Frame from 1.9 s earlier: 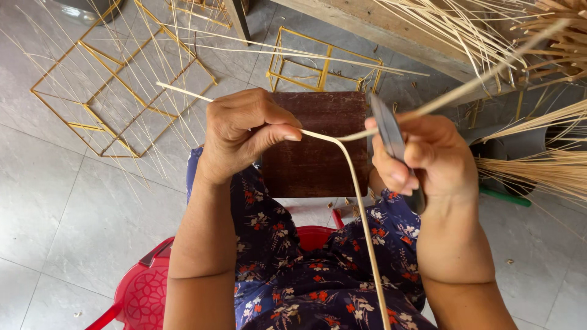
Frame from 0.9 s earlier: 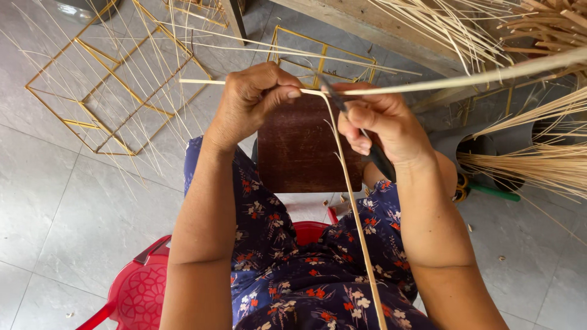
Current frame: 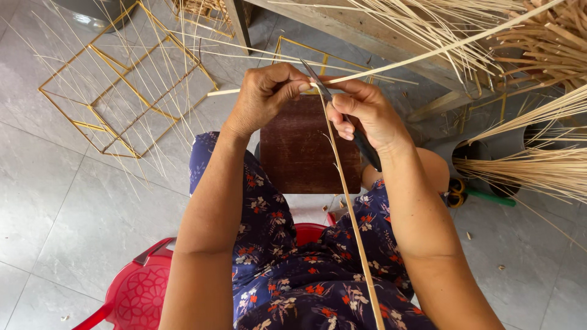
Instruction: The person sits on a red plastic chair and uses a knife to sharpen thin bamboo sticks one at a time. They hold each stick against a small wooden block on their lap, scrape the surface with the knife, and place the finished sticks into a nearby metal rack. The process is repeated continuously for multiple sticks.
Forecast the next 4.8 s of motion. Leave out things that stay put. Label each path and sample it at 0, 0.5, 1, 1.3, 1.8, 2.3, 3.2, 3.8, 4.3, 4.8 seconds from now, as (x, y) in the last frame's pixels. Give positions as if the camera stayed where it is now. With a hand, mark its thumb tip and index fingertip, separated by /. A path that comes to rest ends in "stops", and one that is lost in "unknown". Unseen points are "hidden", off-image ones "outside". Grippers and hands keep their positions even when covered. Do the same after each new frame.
black-handled knife: (343, 116) (362, 103) (347, 113) (348, 112) (332, 63) (346, 57) (379, 88) (386, 79) (418, 80) (488, 82)
thin bamboo strip: (385, 68) (377, 51) (412, 49) (417, 42) (315, 119) (315, 101) (327, 103) (337, 101) (372, 82) (428, 47)
thin bamboo strip: (350, 209) (349, 209) (348, 208) (362, 202) (470, 200) (280, 178) (290, 157) (298, 164) (312, 82) (220, 50)
left hand: (306, 83)/(305, 86) (304, 77)/(304, 80) (303, 74)/(307, 74) (307, 75)/(309, 74) (313, 77)/(311, 78) (317, 102)/(327, 106) (322, 112)/(335, 109) (330, 107)/(343, 112) (311, 88)/(319, 89) (225, 63)/(229, 53)
right hand: (337, 99)/(320, 86) (364, 82)/(341, 61) (340, 90)/(322, 73) (337, 89)/(319, 68) (335, 74)/(331, 52) (343, 64)/(366, 27) (367, 63)/(359, 60) (372, 57)/(363, 64) (416, 45)/(407, 54) (500, 45)/(497, 50)

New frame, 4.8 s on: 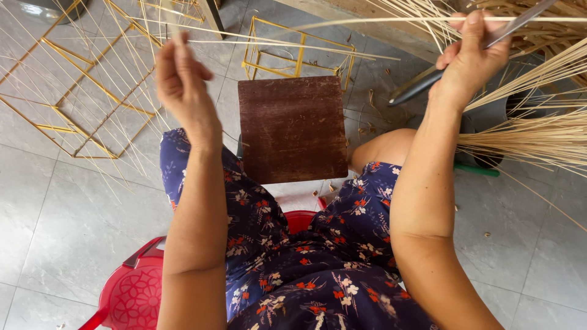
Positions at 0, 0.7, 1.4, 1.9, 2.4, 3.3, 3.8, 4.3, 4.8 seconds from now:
black-handled knife: (468, 53) (405, 62) (351, 115) (338, 138) (324, 161) (322, 163) (298, 170) (322, 173) (312, 165)
thin bamboo strip: (404, 19) (309, 40) (283, 91) (265, 119) (263, 130) stops
thin bamboo strip: (176, 37) (222, 72) hidden hidden (284, 105) (257, 132) (206, 148) (290, 145) (301, 209)
left hand: (184, 50)/(187, 39) (222, 53)/(234, 44) (110, 75)/(69, 61) (209, 64)/(212, 63) (282, 94)/(281, 93) (260, 97)/(244, 64) (150, 68)/(146, 61) (168, 89)/(135, 85) (302, 244)/(322, 236)
right hand: (479, 12)/(476, 18) (402, 28)/(400, 35) (355, 80)/(354, 84) (334, 110)/(333, 113) (321, 136)/(310, 137) (324, 134)/(303, 126) (270, 174)/(268, 156) (294, 171)/(292, 175) (285, 158)/(274, 160)

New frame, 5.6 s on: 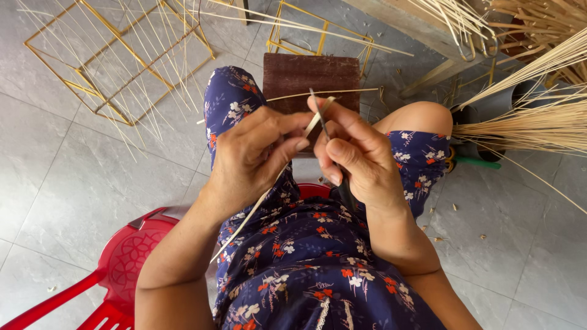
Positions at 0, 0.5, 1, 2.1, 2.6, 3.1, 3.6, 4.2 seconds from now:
thin bamboo strip: (275, 180) (279, 184) (280, 187) (273, 197) (272, 199) (259, 209) (289, 190) (298, 170)
left hand: (303, 142)/(305, 120) (314, 130)/(319, 105) (316, 132)/(320, 106) (315, 127)/(319, 106) (317, 127)/(318, 107) (319, 131)/(322, 105) (316, 121)/(322, 108) (319, 115)/(315, 109)
right hand: (334, 143)/(318, 103) (358, 142)/(337, 99) (356, 144)/(340, 100) (351, 145)/(336, 102) (349, 146)/(335, 102) (350, 143)/(338, 104) (348, 136)/(336, 103) (345, 130)/(327, 103)

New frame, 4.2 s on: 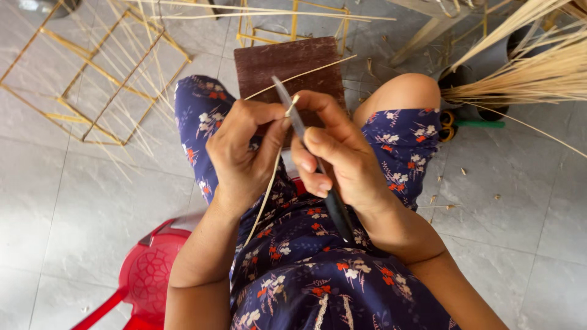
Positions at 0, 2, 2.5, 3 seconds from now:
black-handled knife: (314, 159) (333, 173) (337, 139) (324, 127)
thin bamboo strip: (272, 179) (272, 60) (289, 87) (294, 93)
right hand: (313, 130)/(291, 101) (318, 137)/(305, 137) (324, 107)/(309, 111) (305, 102)/(301, 110)

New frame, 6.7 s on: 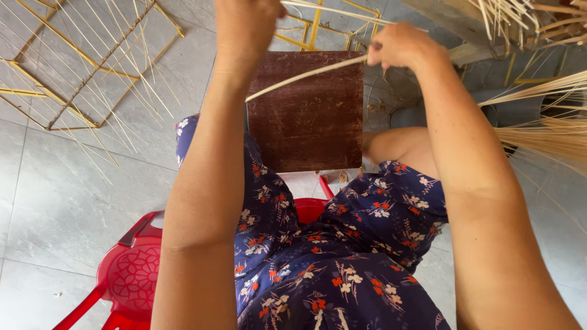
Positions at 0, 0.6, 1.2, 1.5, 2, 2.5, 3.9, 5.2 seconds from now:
black-handled knife: hidden (472, 44) (388, 121) (395, 123) (390, 128) (387, 127) (393, 125) (360, 126)
thin bamboo strip: (284, 82) (341, 29) (354, 59) (364, 73) (365, 76) (365, 73) (371, 69) (307, 30)
right hand: (370, 62)/(373, 62) (490, 21)/outside (396, 99)/(381, 31) (419, 99)/(387, 47) (414, 107)/(386, 53) (407, 106)/(386, 57) (412, 98)/(384, 62) (360, 90)/(346, 59)

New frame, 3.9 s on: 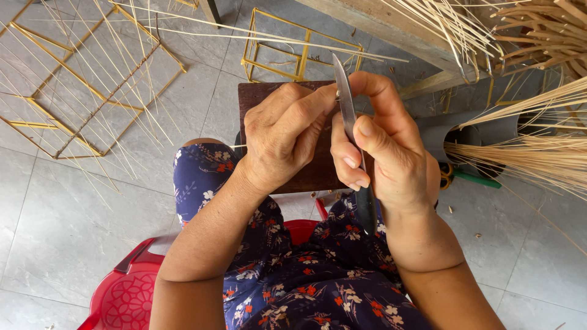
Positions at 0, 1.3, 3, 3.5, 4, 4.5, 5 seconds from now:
black-handled knife: (355, 145) (330, 147) (381, 117) (387, 116) (403, 114) (458, 124) (485, 59)
thin bamboo strip: (334, 97) (276, 67) (241, 38) (187, 211) (366, 144) (293, 54) (271, 19)
left hand: (333, 102)/(335, 86) (313, 97)/(303, 87) unknown
right hand: (366, 120)/(345, 91) (327, 115)/(315, 89) (375, 56)/(378, 39) (279, 218)/(276, 157) (390, 123)/(370, 111) (479, 71)/(459, 63) (492, 17)/(476, 30)

